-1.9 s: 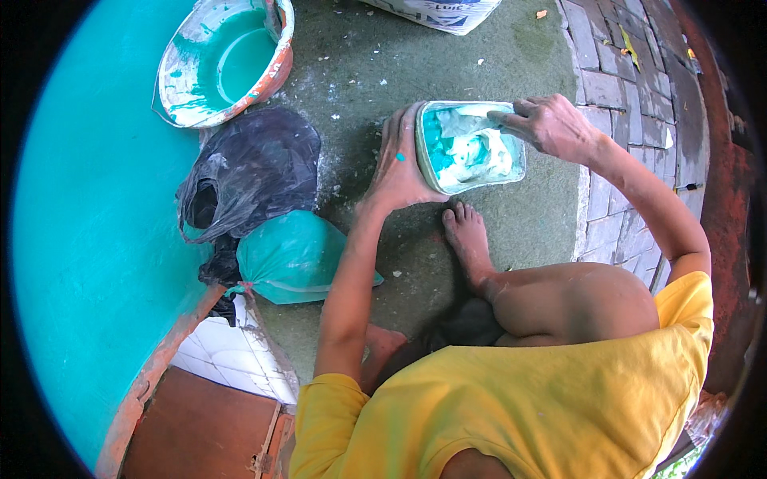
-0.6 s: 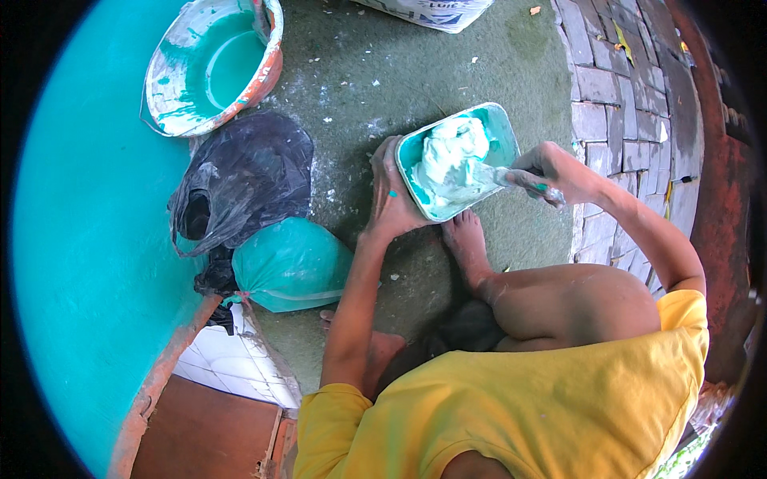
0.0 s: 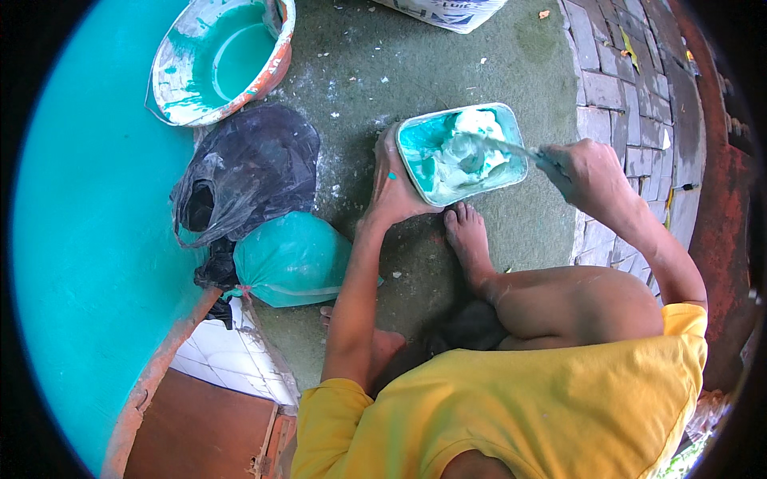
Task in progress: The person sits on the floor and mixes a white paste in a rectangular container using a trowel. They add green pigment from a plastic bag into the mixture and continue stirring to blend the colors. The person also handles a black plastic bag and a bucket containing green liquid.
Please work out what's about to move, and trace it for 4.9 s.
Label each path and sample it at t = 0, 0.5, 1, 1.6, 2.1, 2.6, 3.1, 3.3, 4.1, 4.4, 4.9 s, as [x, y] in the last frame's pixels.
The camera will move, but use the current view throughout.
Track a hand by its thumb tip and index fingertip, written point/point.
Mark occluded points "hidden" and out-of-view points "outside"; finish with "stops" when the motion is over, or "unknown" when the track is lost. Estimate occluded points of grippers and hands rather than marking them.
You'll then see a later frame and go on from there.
rectangular container of paste: [461, 153] [466, 152] [467, 147] [465, 156] [461, 158] [462, 155] [461, 150] [463, 150] [461, 147] [460, 142] [462, 133]
paste-covered trowel: [521, 151] [502, 173] [522, 119] [524, 172] [511, 185] [508, 164] [498, 163] [487, 180] [511, 161] [464, 132] [520, 125]
left hand: [447, 200]/[401, 124] [446, 197]/[402, 117] [442, 190]/[407, 106] [452, 203]/[402, 129] [447, 206]/[399, 135] [446, 202]/[401, 132] [449, 196]/[394, 127] [447, 197]/[397, 128] [442, 194]/[394, 118] [434, 188]/[398, 101] [429, 178]/[398, 85]
right hand: [541, 165]/[550, 166] [526, 181]/[506, 164] [540, 127]/[526, 115] [528, 174]/[544, 178] [513, 187]/[523, 205] [505, 165]/[522, 171] [517, 175]/[514, 167] [506, 189]/[506, 179] [524, 172]/[515, 166] [498, 138]/[462, 125] [528, 132]/[505, 115]

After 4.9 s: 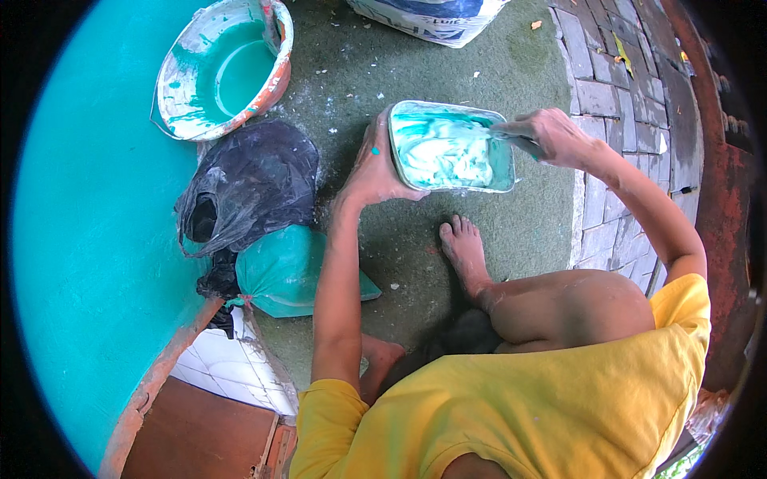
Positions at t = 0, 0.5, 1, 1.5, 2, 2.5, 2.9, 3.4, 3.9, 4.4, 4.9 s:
rectangular container of paste: [452, 147] [457, 140] [458, 149] [449, 168] [448, 181] stops
paste-covered trowel: [509, 137] [483, 112] [525, 159] [505, 193] [494, 159] [511, 158] stops
orange paint-stained bucket: [224, 69] [224, 69] [224, 69] [224, 69] [224, 69] [224, 69] [224, 69] [224, 69] [224, 69] [249, 67] [319, 123]
paintbrush: [271, 28] [271, 28] [271, 28] [271, 28] [271, 28] [271, 28] [271, 28] [271, 28] [271, 28] [296, 39] [384, 85]
left hand: [422, 191]/[390, 102] [421, 181]/[401, 86] [433, 192]/[399, 107] [431, 216]/[382, 144] [377, 212]/[347, 138] [402, 211]/[401, 142] [397, 214]/[398, 153] [180, 134]/[155, 114] [166, 118]/[178, 124] [183, 125]/[183, 123] [258, 229]/[236, 192]
right hand: [517, 143]/[495, 127] [514, 118]/[481, 107] [538, 167]/[545, 168] [505, 196]/[518, 208] [512, 161]/[511, 134] [419, 226]/[388, 172] [432, 232]/[402, 187] [494, 244]/[483, 200] [447, 147]/[428, 103] [303, 28]/outside [424, 96]/[426, 36]

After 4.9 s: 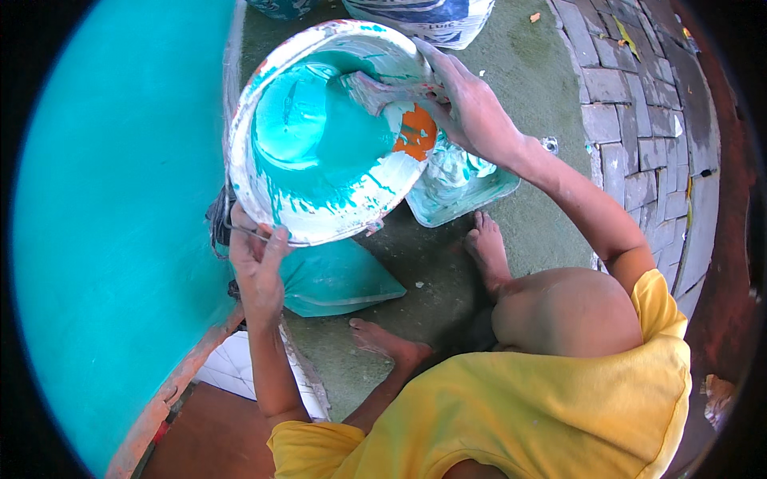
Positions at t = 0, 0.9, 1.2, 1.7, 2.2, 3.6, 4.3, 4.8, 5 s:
rectangular container of paste: [461, 183] [461, 183] [461, 183] [461, 183] [461, 183] [461, 183] [461, 168] stops
paste-covered trowel: [546, 146] [546, 146] [546, 146] hidden hidden [489, 181] [498, 155] [502, 189] [493, 194]
orange paint-stained bucket: [332, 132] [373, 151] [371, 149] [298, 111] [250, 95] stops
paintbrush: [389, 92] [459, 108] [460, 108] [373, 100] [297, 67] stops
left hand: [283, 230]/[262, 198] [346, 256]/[331, 225] [343, 253]/[328, 234] [252, 211]/[243, 204] [200, 170]/[204, 158] [349, 210]/[277, 165] [453, 215]/[403, 157] [458, 212]/[403, 149] [456, 213]/[404, 150]
right hand: [429, 99]/[422, 43] [475, 127]/[486, 74] [473, 122]/[486, 70] [400, 127]/[397, 110] [312, 119]/[297, 96] [496, 185]/[505, 178] [523, 176]/[519, 161] [523, 201]/[519, 191] [510, 198]/[513, 192]

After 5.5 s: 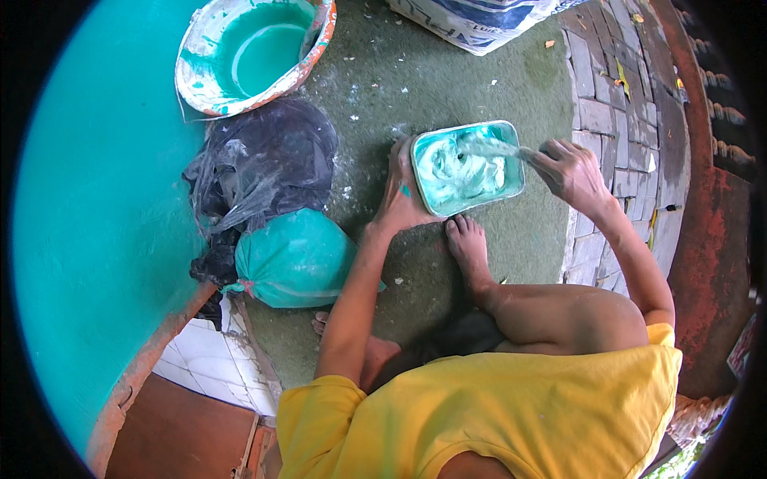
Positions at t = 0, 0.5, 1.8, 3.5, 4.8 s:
paste-covered trowel: [509, 150] [530, 185] [517, 164] [492, 176] [496, 178]
left hand: [449, 211]/[413, 140] [462, 206]/[418, 134] [444, 221]/[400, 170] [465, 205]/[414, 158] [462, 205]/[405, 162]
right hand: [539, 167]/[526, 152] [542, 192]/[542, 187] [538, 179]/[539, 170] [520, 210]/[514, 194] [519, 197]/[514, 206]

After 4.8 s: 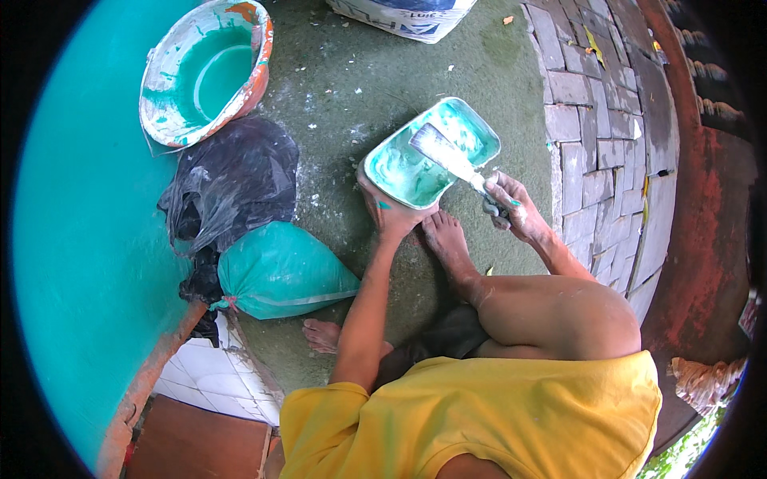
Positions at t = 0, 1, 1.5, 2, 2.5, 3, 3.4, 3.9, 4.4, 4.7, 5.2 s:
rectangular container of paste: [431, 153] [407, 140] [420, 135] [411, 136] [416, 143] [419, 142] [417, 142] [418, 143] [417, 135] [412, 136] [413, 141]
paste-covered trowel: [461, 165] [509, 143] [502, 147] [457, 135] [445, 149] [439, 172] [452, 131] [433, 148] [456, 91] [482, 121] [474, 150]
left hand: [435, 197]/[371, 162] [419, 193]/[351, 156] [436, 177]/[376, 131] [428, 186]/[358, 144] [435, 190]/[366, 163] [434, 195]/[366, 166] [433, 194]/[365, 164] [433, 194]/[365, 164] [429, 190]/[358, 150] [427, 190]/[356, 149] [428, 194]/[359, 160]
right hand: [488, 182]/[486, 192] [543, 158]/[542, 158] [526, 148]/[532, 151] [490, 144]/[482, 132] [462, 158]/[453, 149] [464, 171]/[459, 165] [473, 133]/[470, 127] [471, 156]/[451, 145] [474, 98]/[458, 90] [498, 126]/[495, 119] [486, 156]/[486, 153]

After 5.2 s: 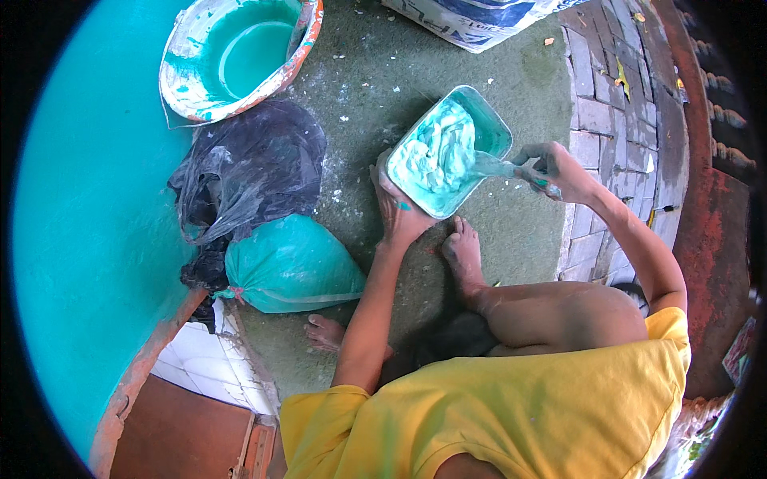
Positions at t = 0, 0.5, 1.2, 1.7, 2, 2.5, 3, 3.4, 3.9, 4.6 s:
paste-covered trowel: [509, 170] [471, 155] [470, 170] [485, 151] [500, 153] stops
left hand: [451, 203]/[387, 160] [451, 203]/[386, 158] [446, 204]/[382, 160] [446, 203]/[383, 160] [403, 234]/[366, 183] [278, 323]/[251, 278] [211, 259]/[204, 251] [229, 211]/[220, 164] [234, 227]/[209, 221] [186, 279]/[176, 261]
right hand: [517, 176]/[516, 173] [479, 159]/[480, 149] [497, 183]/[484, 171] [501, 154]/[507, 141] [612, 104]/[616, 93] outside [573, 38]/[568, 21] [553, 84]/[550, 64] [561, 62]/[557, 40] [516, 7]/outside

